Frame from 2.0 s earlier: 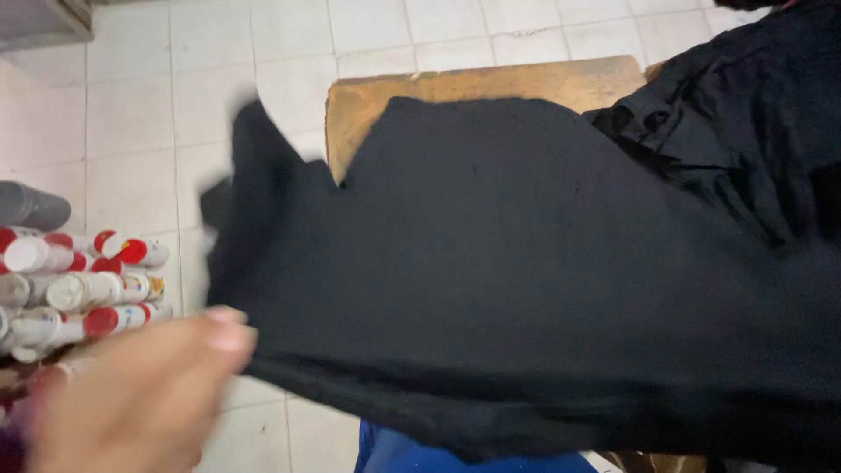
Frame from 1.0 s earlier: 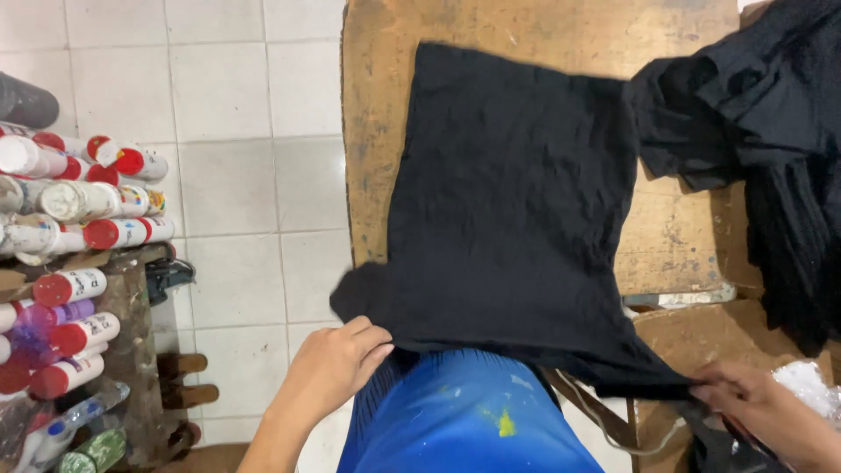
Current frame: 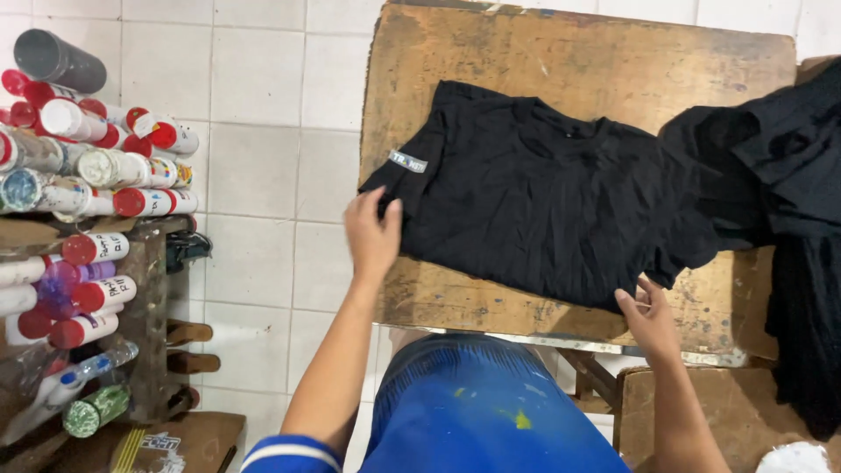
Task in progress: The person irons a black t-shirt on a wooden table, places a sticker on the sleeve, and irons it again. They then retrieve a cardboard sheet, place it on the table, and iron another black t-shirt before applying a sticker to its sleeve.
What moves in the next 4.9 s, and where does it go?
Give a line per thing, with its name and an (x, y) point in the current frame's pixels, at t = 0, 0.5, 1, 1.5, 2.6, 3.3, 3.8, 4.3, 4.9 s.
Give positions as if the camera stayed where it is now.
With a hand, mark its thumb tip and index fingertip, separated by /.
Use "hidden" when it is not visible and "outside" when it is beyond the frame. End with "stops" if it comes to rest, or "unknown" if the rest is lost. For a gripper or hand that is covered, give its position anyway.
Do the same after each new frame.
black t-shirt with sleeve logo: (539, 197) (556, 214) (556, 214) (554, 217) (559, 212) (562, 209) stops
left hand: (397, 204)/(387, 188) (399, 220)/(394, 213) (400, 221)/(403, 230) (382, 212)/(385, 217) (404, 190)/(433, 188) (432, 222)/(446, 213) (421, 223)/(444, 214) stops
right hand: (621, 290)/(642, 281) (636, 312)/(652, 313) (631, 315)/(643, 315) (630, 314)/(641, 316) (638, 317)/(651, 325) (527, 249)/(528, 234) (488, 244)/(491, 227) (485, 229)/(490, 231) (485, 220)/(484, 223)

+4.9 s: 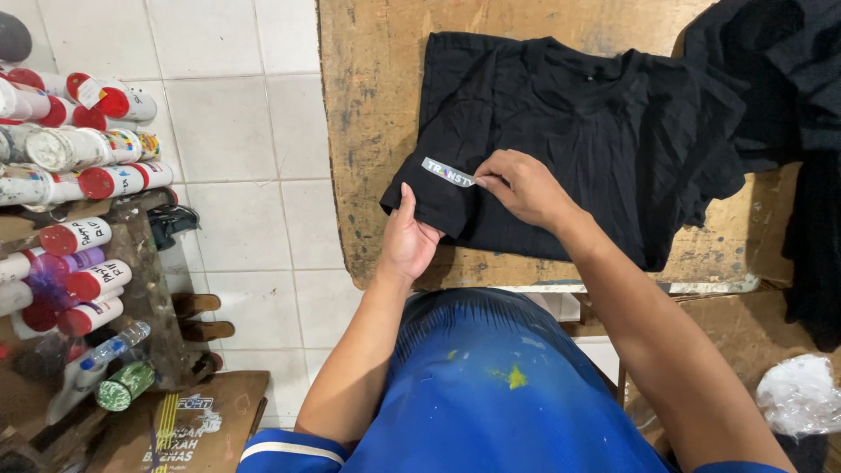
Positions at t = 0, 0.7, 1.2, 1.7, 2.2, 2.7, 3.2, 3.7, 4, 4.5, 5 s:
black t-shirt with sleeve logo: (568, 151) (567, 150) (568, 152) (569, 153) (566, 153) (576, 160) (577, 165) (577, 167) stops
left hand: (406, 185)/(432, 176) (407, 186)/(433, 179) (416, 199)/(435, 192) (390, 184)/(406, 177) (374, 174)/(366, 162) (395, 204)/(373, 181) (390, 199)/(374, 186) (393, 190)/(383, 180) (392, 198)/(377, 181) (439, 224)/(422, 204) (379, 220)/(380, 192)
right hand: (477, 178)/(476, 180) (476, 181)/(476, 182) (476, 193)/(478, 198) (481, 201)/(479, 197) (625, 218)/(668, 200) (708, 234)/(726, 215) (575, 293)/(587, 270) (630, 419)/(634, 418) (670, 420)/(692, 445) (691, 420)/(695, 425) (554, 325)/(555, 320)

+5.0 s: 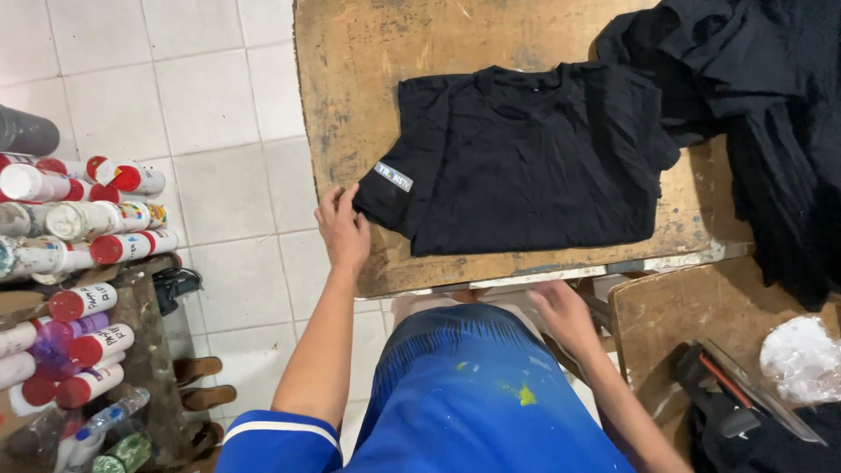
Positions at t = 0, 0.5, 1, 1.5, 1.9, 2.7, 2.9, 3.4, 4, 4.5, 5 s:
electric clothes iron: (736, 392) (736, 392) (736, 392) (736, 392) (736, 392) (687, 295) (527, 214) (449, 185) (452, 175) stops
left hand: (359, 217)/(357, 190) (376, 183)/(371, 182) (417, 219)/(417, 216) (440, 241)/(446, 216) (445, 255)/(444, 220) (414, 259)/(415, 228) (411, 260)/(411, 229) (408, 258)/(410, 228) (409, 241)/(374, 193) stops
right hand: (532, 295)/(534, 294) (392, 223)/(415, 200) (486, 210)/(469, 200) (495, 261)/(491, 238) (648, 399)/(663, 420) (684, 299)/(687, 304) (528, 235)/(556, 236) (441, 213)/(466, 199) (440, 207)/(465, 193) stops

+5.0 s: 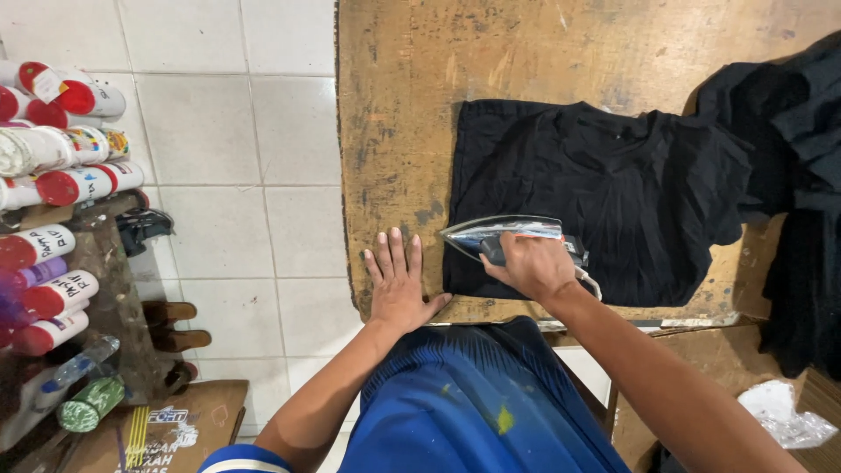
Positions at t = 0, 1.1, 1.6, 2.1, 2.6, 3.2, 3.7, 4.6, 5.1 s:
electric clothes iron: (509, 239) (509, 240) (509, 248) (661, 387) (726, 458) (761, 440) (746, 457) (703, 437) (705, 437)
left hand: (450, 298)/(416, 237) (451, 296)/(416, 236) (449, 303)/(415, 239) (437, 306)/(417, 252) (489, 310)/(484, 264) (503, 301)/(496, 250) (481, 266)/(442, 227) (475, 244)/(425, 204) (470, 250)/(426, 208)
right hand: (483, 263)/(512, 253) (483, 261)/(512, 253) (483, 264)/(512, 250) (693, 370)/(679, 395) (768, 472)/outside (757, 461)/(743, 443) outside/(720, 448) (693, 460)/(684, 443) (664, 451)/(650, 455)

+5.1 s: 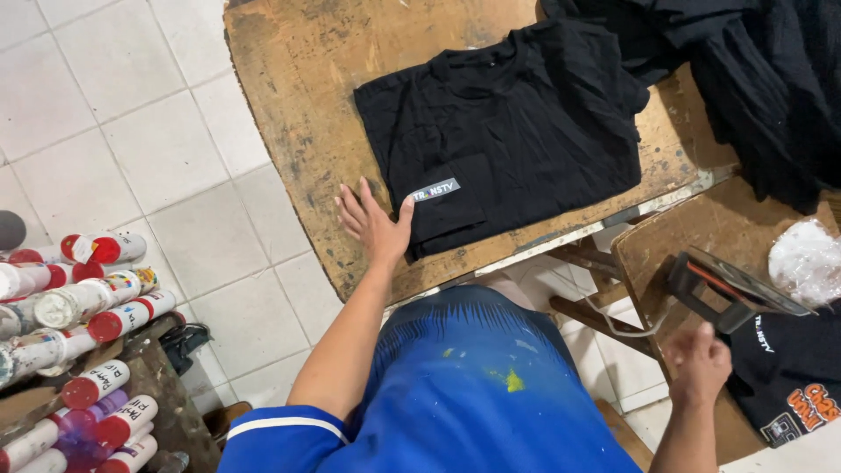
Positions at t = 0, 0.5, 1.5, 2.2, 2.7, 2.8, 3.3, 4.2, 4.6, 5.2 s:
black t-shirt with sleeve logo: (503, 135) (503, 135) (477, 176) (466, 192) (458, 204) (456, 214) (477, 254) (236, 272) (189, 276) (355, 248)
left hand: (409, 198)/(361, 181) (410, 207)/(363, 181) (376, 248)/(360, 249) (362, 282)/(360, 281) (372, 289)/(371, 283) (375, 303)/(373, 295) (363, 361)/(361, 342) (163, 395)/(167, 386) (109, 375)/(100, 366) (163, 302)/(175, 275)
right hand: (704, 327)/(697, 340) (588, 270)/(588, 268) (564, 212)/(572, 209) (582, 221)/(564, 194) (539, 227)/(546, 218) (546, 225)/(550, 214) (572, 176)/(571, 167) (203, 179)/(220, 160) (194, 215)/(209, 196) (506, 226)/(511, 211)

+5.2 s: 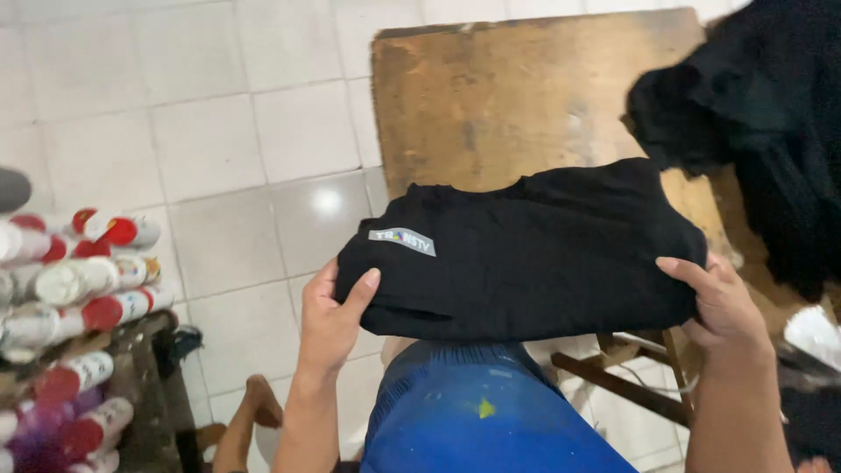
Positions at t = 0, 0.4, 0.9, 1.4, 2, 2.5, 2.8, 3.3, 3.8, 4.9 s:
black t-shirt with sleeve logo: (526, 256) (577, 322) (633, 316) (626, 195) (520, 210) (521, 211) (495, 228) (294, 263) (278, 254) (525, 185)
left hand: (374, 273)/(373, 252) (469, 274)/(466, 260) (519, 303)/(510, 287) (469, 224)/(455, 201) (423, 269)/(413, 267) (430, 271)/(420, 268) (405, 295)/(401, 288) (233, 383)/(239, 382) (239, 354)/(243, 348) (428, 257)/(417, 246)
right hand: (660, 259)/(657, 247) (707, 332)/(701, 329) (754, 292)/(756, 292) (755, 187)/(750, 174) (601, 243)/(608, 235) (596, 228)/(604, 222) (589, 195)/(587, 187) (322, 153)/(327, 146) (300, 151)/(299, 145) (626, 234)/(635, 220)

